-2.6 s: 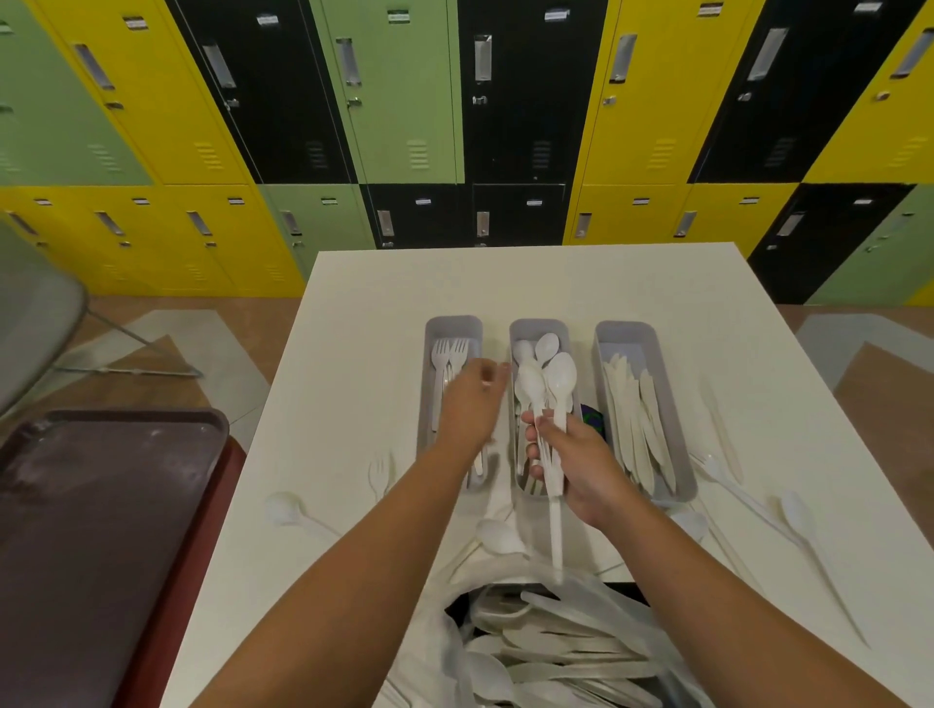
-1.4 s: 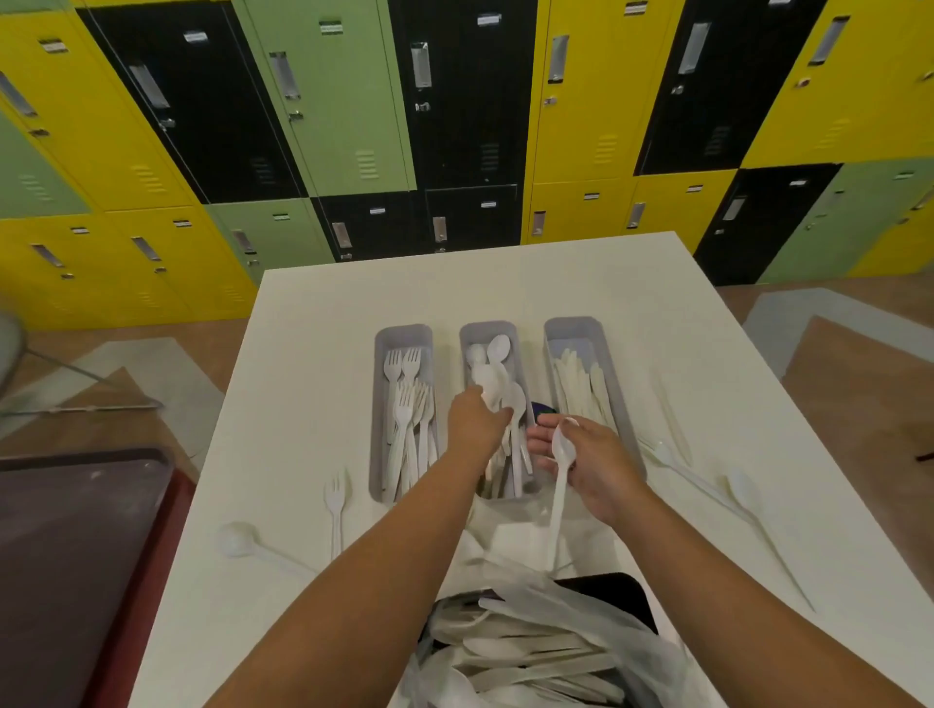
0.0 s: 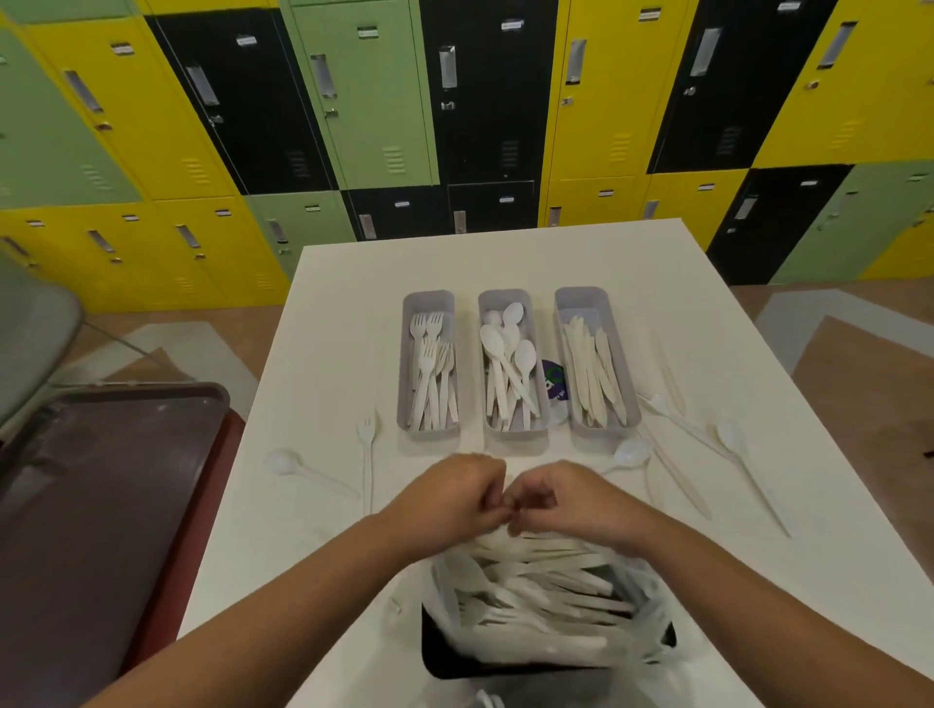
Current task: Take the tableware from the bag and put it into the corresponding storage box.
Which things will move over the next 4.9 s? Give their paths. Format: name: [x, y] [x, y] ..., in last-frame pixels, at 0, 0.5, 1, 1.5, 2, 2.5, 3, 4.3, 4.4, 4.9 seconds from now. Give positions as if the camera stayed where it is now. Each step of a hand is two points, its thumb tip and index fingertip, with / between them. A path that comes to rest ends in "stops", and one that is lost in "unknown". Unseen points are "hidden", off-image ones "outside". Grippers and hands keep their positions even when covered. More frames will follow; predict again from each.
translucent plastic bag: [543, 591] [533, 551] [525, 544] [526, 547] [531, 557] [542, 576] stops
bunch of white cutlery, mostly knives: hidden hidden hidden [504, 552] [509, 547] [549, 494] [567, 442] [625, 375] [623, 376] [577, 376]
left hand: [513, 505]/[498, 498] [479, 612]/[503, 509] [483, 614]/[490, 494] [487, 613]/[486, 491] [488, 619]/[479, 485] [509, 480]/[510, 490] [543, 403]/[548, 430] [581, 341]/[586, 343] [584, 326]/[594, 340] [552, 348]/[560, 368]
right hand: [512, 526]/[498, 515] [511, 587]/[498, 506] [500, 588]/[500, 504] [502, 583]/[511, 506] [512, 584]/[500, 525] [517, 504]/[506, 477] [535, 424]/[534, 401] [600, 362]/[598, 351] [596, 360]/[592, 352] [559, 364]/[556, 349]

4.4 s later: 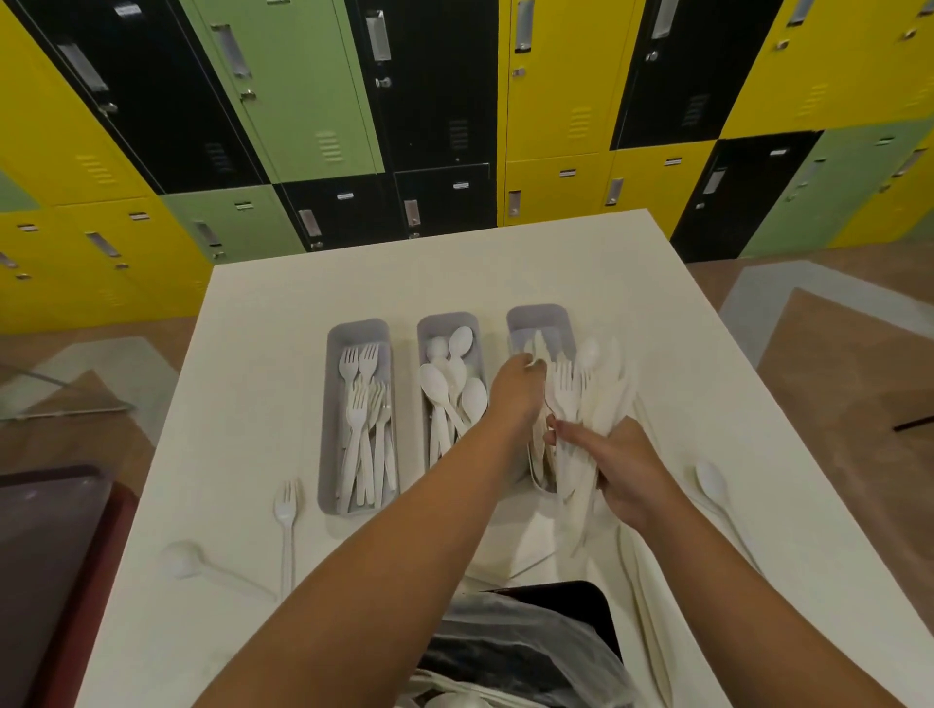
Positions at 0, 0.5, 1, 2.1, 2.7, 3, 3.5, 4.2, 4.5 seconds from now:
bunch of white cutlery, mostly knives: [587, 438] [531, 440] [484, 447] [463, 462] [452, 457] [458, 462] [474, 456] [511, 457] [500, 453]
left hand: [540, 365]/[553, 382] [500, 403]/[511, 427] [439, 421]/[445, 426] [442, 452]/[440, 446] [392, 408]/[394, 431] [345, 393]/[354, 409] [467, 410]/[456, 431] [434, 375]/[445, 377] [476, 349]/[477, 375]
right hand: [553, 419]/[548, 407] [508, 427]/[503, 410] [446, 443]/[440, 426] [436, 428]/[431, 423] [426, 429]/[419, 415] [434, 433]/[423, 422] [450, 425]/[439, 408] [483, 430]/[473, 412] [478, 424]/[460, 408]

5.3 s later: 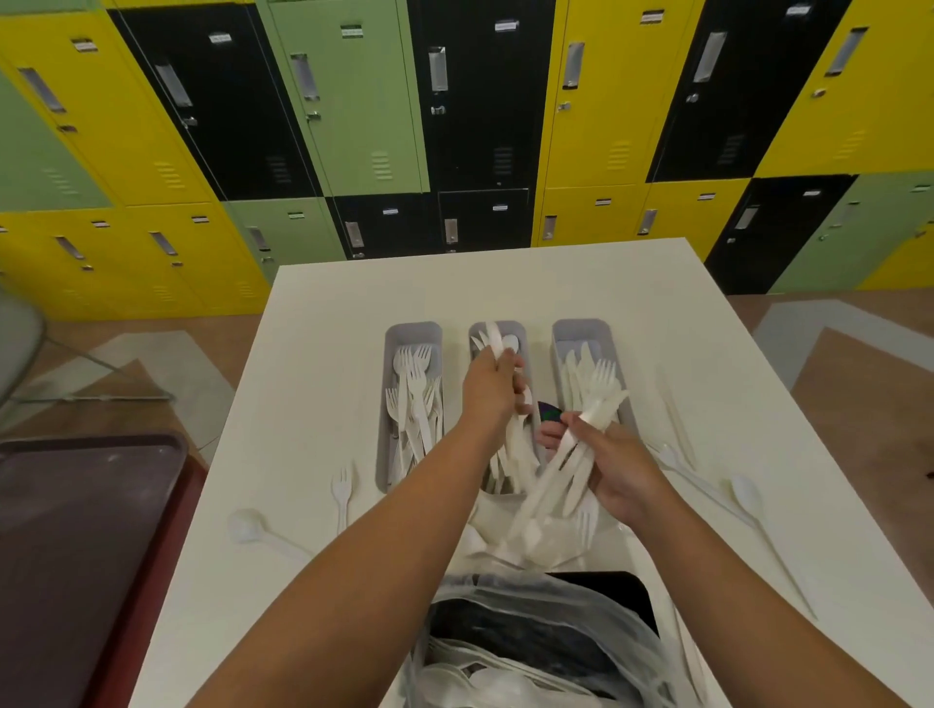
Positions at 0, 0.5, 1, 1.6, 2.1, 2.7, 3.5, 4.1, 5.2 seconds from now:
translucent plastic bag: [543, 639] [543, 639] [543, 639] [543, 639] [543, 639] [543, 639] [543, 639] [542, 650] [540, 613]
bunch of white cutlery, mostly knives: [572, 460] [613, 443] [631, 450] [632, 444] [606, 422] [482, 417] hidden hidden hidden
left hand: [507, 354]/[519, 368] [619, 440]/[619, 446] [581, 404]/[597, 413] [639, 391]/[633, 414] [515, 426]/[514, 429] [441, 411]/[454, 414] [406, 400]/[405, 369] [488, 632]/[467, 640] [467, 658]/[483, 611]
right hand: [564, 418]/[552, 421] [609, 395]/[594, 397] [625, 402]/[616, 391] [630, 393]/[614, 379] [587, 404]/[569, 404] [455, 434]/[453, 429] [420, 401]/[417, 381] [480, 651]/[472, 636] outside/[490, 666]

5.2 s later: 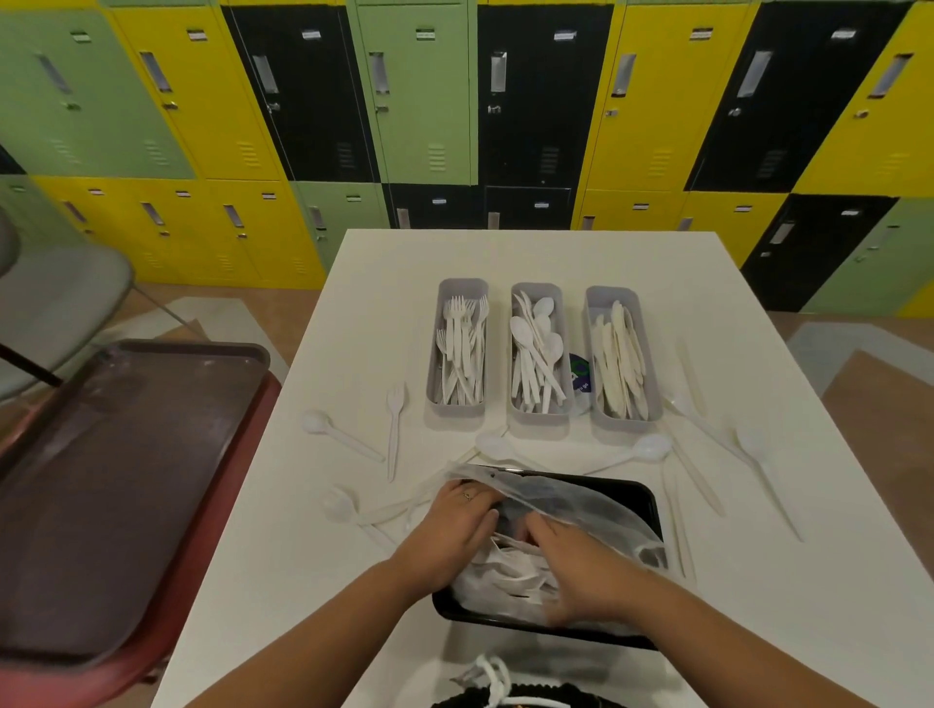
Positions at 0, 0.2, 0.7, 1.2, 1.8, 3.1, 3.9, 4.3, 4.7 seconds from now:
translucent plastic bag: [552, 547] [548, 548] [549, 554] [548, 558] [543, 565] stops
bunch of white forks and spoons: hidden [515, 569] [520, 564] [555, 523] [588, 437] [586, 360] [536, 350] [525, 352] [535, 343]
left hand: [500, 506]/[511, 492] [503, 504]/[515, 485] [500, 500]/[513, 491] [480, 462]/[517, 491] [544, 423]/[554, 426] [562, 337]/[563, 351] [494, 291]/[504, 304] [440, 268]/[447, 271] [520, 306]/[504, 326]
right hand: [529, 604]/[513, 535] [530, 608]/[511, 533] [540, 597]/[534, 573] [548, 551]/[528, 513] [560, 427]/[549, 407] [567, 347]/[560, 334] [510, 361]/[507, 359] [495, 358]/[496, 361] [509, 331]/[504, 335]

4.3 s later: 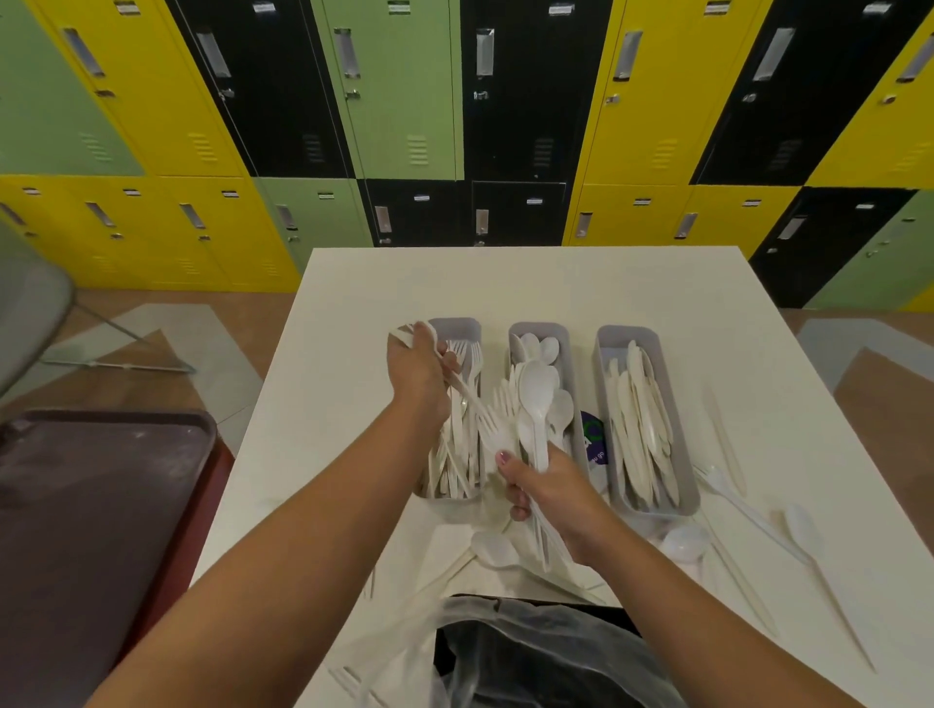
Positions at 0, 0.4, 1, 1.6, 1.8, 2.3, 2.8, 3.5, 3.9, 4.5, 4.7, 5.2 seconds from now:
bunch of white forks and spoons: [533, 445] [544, 428] [538, 429] [546, 430] [547, 429] [547, 428] [540, 440] [580, 434] [651, 458] [652, 443] [606, 451] [554, 439]
left hand: [421, 325]/[430, 332] [524, 380]/[504, 400] [466, 362]/[464, 369] [524, 399]/[527, 415] [502, 386]/[510, 400] [488, 355]/[485, 380] [422, 320]/[428, 324] [556, 399]/[545, 422] [588, 362]/[583, 384] [694, 421]/[647, 399] [601, 407]/[595, 426] [544, 414]/[547, 415]
right hand: [494, 454]/[496, 456] [511, 413]/[504, 413] [508, 426]/[500, 424] [527, 416]/[501, 419] [528, 430]/[503, 422] [524, 432]/[504, 429] [519, 445]/[501, 445] [558, 428]/[542, 414] [619, 455]/[603, 446] [632, 441]/[615, 444] [595, 428]/[574, 433] [555, 423]/[544, 416]

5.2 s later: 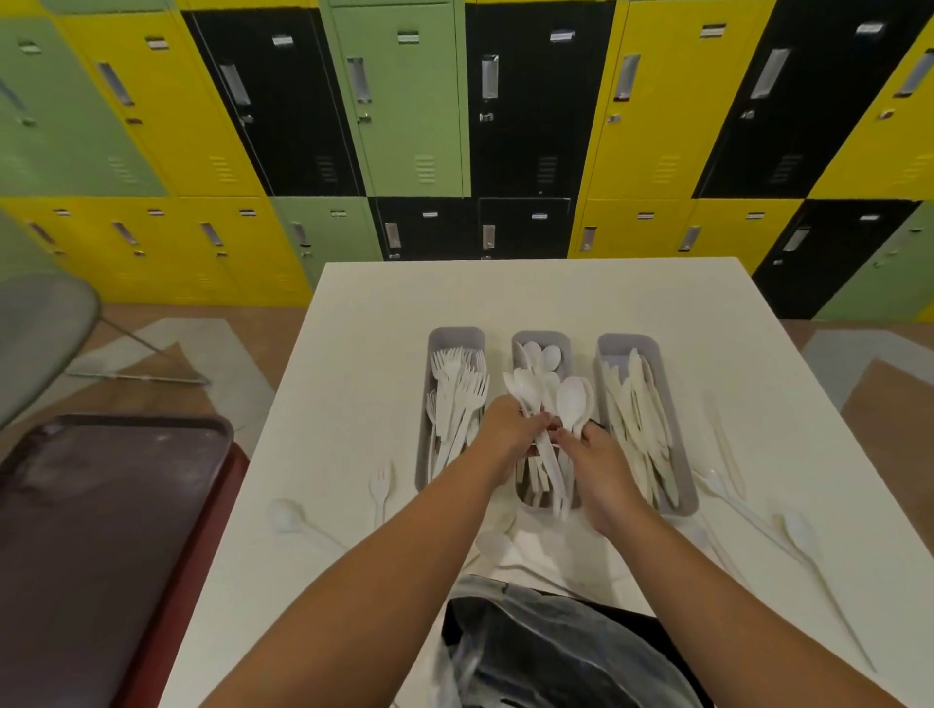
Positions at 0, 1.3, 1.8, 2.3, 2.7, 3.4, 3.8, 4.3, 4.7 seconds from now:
translucent plastic bag: [562, 645] [563, 698] [564, 645] [567, 641] [559, 651] [570, 666] [569, 671] [552, 660] [574, 671]
bunch of mixed white cutlery: hidden outside outside outside [544, 667] [578, 646] [582, 653] [577, 649] [570, 633]
left hand: [545, 416]/[548, 418] [552, 676]/[546, 660] outside/[520, 670] outside/[521, 666] outside/[526, 658] [525, 634]/[519, 676] [540, 657]/[545, 635] [489, 592]/[494, 626] [536, 605]/[515, 617]
right hand: [555, 425]/[544, 418] [549, 689]/[540, 668] outside/[515, 692] outside/[523, 686] outside/[548, 649] [561, 682]/[549, 630] [567, 685]/[553, 640] [559, 679]/[551, 647] [547, 669]/[548, 621]

